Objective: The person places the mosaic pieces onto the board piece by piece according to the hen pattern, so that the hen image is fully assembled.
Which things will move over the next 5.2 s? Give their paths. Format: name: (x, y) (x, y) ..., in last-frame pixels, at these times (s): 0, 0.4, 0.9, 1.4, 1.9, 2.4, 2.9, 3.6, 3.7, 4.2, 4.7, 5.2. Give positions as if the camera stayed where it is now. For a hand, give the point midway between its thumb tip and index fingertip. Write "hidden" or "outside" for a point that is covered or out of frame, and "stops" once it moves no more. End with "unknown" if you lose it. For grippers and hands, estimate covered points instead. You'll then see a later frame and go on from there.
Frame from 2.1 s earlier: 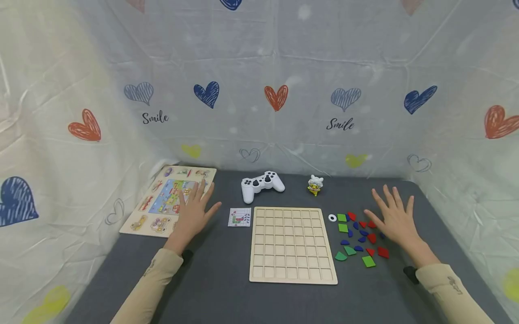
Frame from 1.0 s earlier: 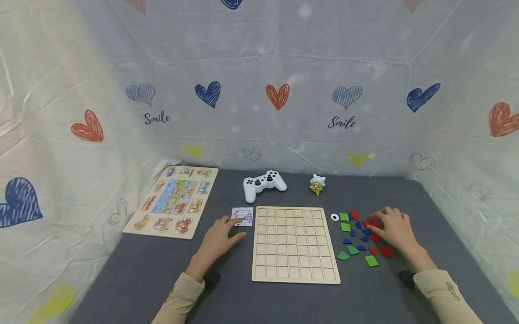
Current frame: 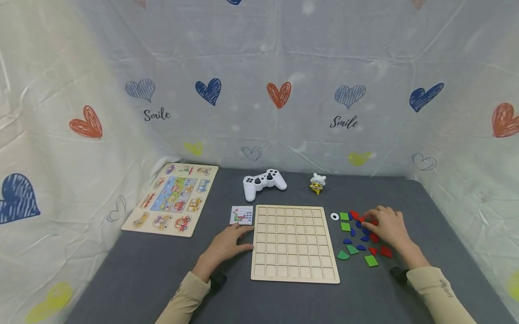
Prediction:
small red triangle piece: (362, 221) (353, 217) (335, 217) (315, 214) (298, 216) (283, 218) (270, 220) (264, 226) stops
right hand: (363, 222) (353, 219) (334, 219) (315, 216) (299, 218) (282, 219) (270, 221) (263, 226) (263, 227) (262, 228) (268, 227) (286, 220)

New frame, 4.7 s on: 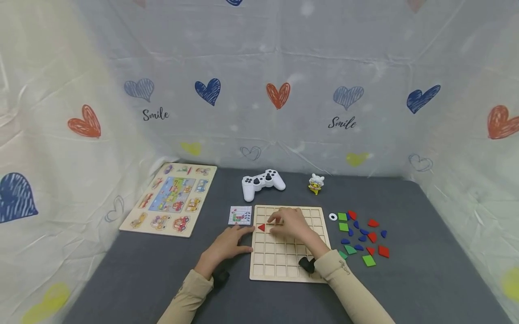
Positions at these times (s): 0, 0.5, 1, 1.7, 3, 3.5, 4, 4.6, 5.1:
red quarter-circle piece: (373, 223) (373, 223) (373, 223) (373, 223) (373, 223) (373, 222) (367, 217) (348, 212) (333, 212)
right hand: (267, 227) (285, 220) (305, 218) (338, 216) (371, 223) (370, 224) (365, 218) (346, 213) (329, 212)

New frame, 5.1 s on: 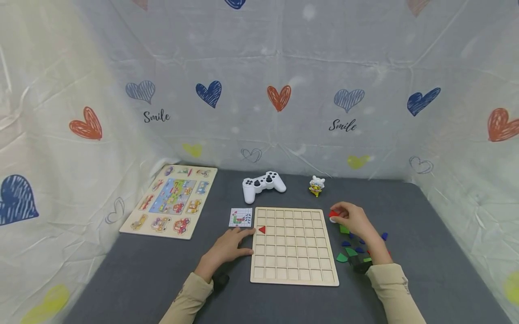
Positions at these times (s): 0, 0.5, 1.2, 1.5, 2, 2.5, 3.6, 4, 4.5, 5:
red quarter-circle piece: (334, 214) (319, 214) (302, 217) (296, 217) (286, 219) (279, 221) (274, 222) stops
right hand: (330, 214) (316, 215) (300, 217) (293, 218) (283, 219) (276, 223) (275, 224) (273, 224) (274, 222) (270, 221)

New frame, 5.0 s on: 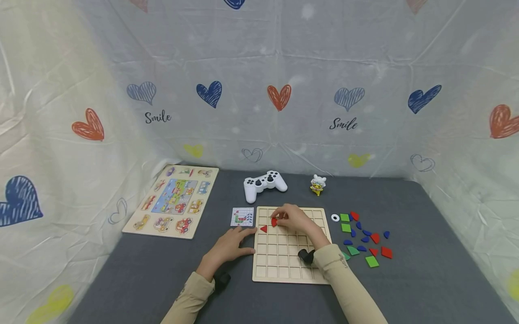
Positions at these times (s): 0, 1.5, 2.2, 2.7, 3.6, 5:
round white eye piece: (335, 217) (335, 217) hidden hidden (334, 219) (299, 222)
right hand: (272, 220) (282, 220) (305, 217) (322, 217) (331, 221) (295, 223)

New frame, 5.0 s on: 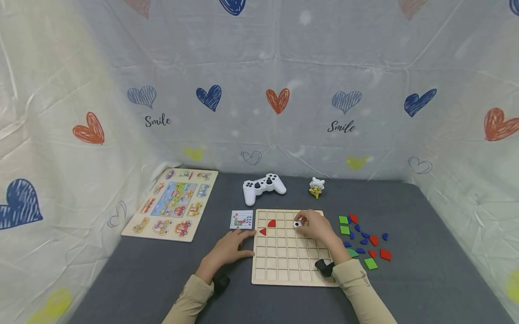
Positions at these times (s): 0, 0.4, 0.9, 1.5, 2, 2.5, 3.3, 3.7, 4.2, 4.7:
round white eye piece: (298, 224) (287, 226) (276, 230) (271, 232) stops
right hand: (294, 225) (284, 228) (272, 231) (268, 233) (271, 233) (281, 232) (311, 230) (326, 232) (339, 239) (355, 256)

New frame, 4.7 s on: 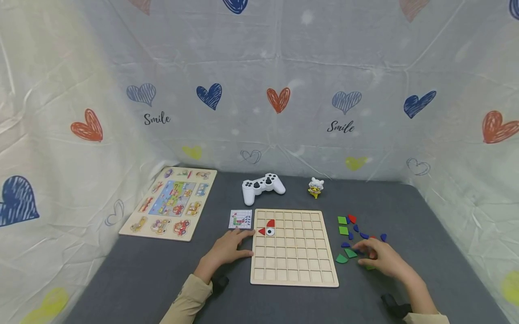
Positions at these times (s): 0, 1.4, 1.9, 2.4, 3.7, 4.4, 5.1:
green square piece: (370, 265) (359, 261) (339, 254) (314, 246) (274, 240) stops
right hand: (354, 257) (354, 263) (334, 256) (310, 248) (269, 242) (267, 242) (278, 239)

